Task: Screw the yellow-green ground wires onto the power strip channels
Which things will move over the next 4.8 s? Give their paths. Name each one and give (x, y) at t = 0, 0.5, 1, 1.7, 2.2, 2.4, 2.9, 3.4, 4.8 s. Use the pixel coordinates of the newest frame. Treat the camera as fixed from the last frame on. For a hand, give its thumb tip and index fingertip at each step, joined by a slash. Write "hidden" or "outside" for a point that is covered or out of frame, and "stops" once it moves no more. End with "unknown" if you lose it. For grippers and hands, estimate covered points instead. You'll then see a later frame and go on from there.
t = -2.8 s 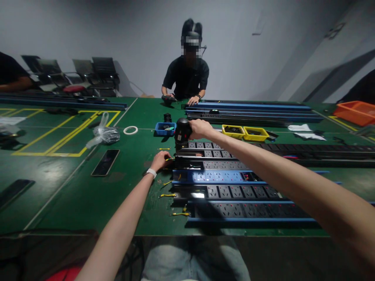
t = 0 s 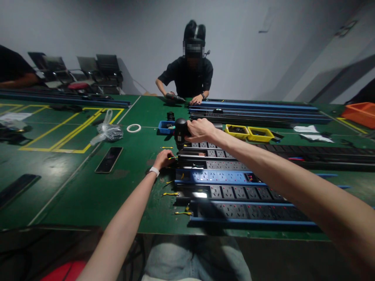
right hand: (185, 136)/(190, 129) (194, 140)/(191, 126) (194, 138)/(192, 127) (192, 137)/(192, 128) (192, 140)/(194, 130) (191, 136)/(193, 130) (195, 140)/(196, 133) stops

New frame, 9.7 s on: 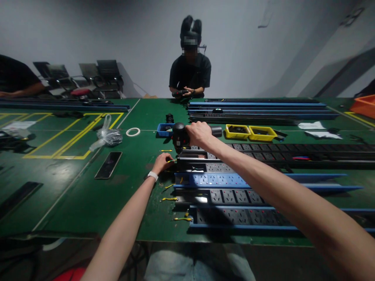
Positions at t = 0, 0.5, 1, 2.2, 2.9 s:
black cordless drill: (182, 133) (184, 134) (185, 134) (210, 133) (214, 139)
right hand: (191, 140)/(190, 135) (193, 142)/(192, 135) (192, 138)/(190, 134) (209, 145)/(217, 140) (215, 142)/(218, 144)

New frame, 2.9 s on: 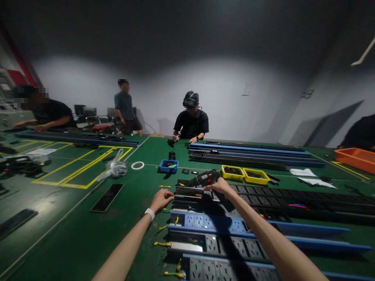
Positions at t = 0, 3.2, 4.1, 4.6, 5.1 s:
black cordless drill: (209, 178) (210, 189) stops
right hand: (209, 181)/(212, 183) (207, 196)/(208, 199) (207, 195)/(207, 200) (206, 194)/(208, 202) (205, 194)/(211, 201)

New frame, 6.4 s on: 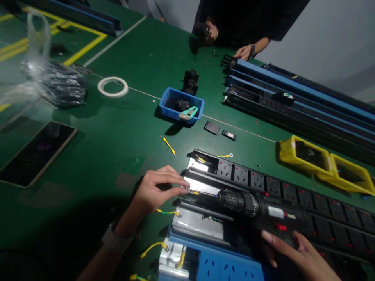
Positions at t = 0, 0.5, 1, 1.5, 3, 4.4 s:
black cordless drill: (274, 216) (274, 216) (272, 213) hidden (306, 232) (285, 163)
yellow-green ground wire: (169, 145) (169, 145) (169, 145) (169, 145) hidden (194, 162)
left hand: (188, 190)/(190, 186) (187, 191)/(191, 189) (187, 189)/(192, 187) (189, 189)/(189, 180) (175, 156)/(177, 154) (190, 164)/(193, 162)
right hand: (265, 229)/(269, 248) (263, 230)/(274, 256) (262, 230)/(273, 251) unknown

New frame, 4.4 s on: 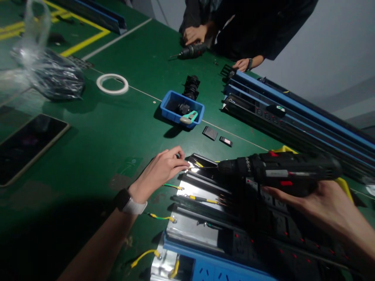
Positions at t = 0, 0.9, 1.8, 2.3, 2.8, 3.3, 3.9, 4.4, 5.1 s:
black cordless drill: (279, 172) (275, 161) (245, 142) (237, 153) (250, 158) (256, 157) (249, 154) (252, 155) (253, 157)
yellow-green ground wire: (190, 166) (192, 165) (184, 164) (177, 161) stops
left hand: (188, 168)/(190, 166) (187, 168)/(190, 166) (183, 168)/(184, 167) (180, 169)/(180, 165) stops
right hand: (268, 185)/(272, 170) (273, 180)/(283, 172) (259, 178)/(273, 146) (240, 175)/(257, 153) (252, 185)/(268, 162) (256, 185)/(271, 162) (253, 181)/(268, 159) (258, 184)/(272, 163) (258, 185)/(273, 164)

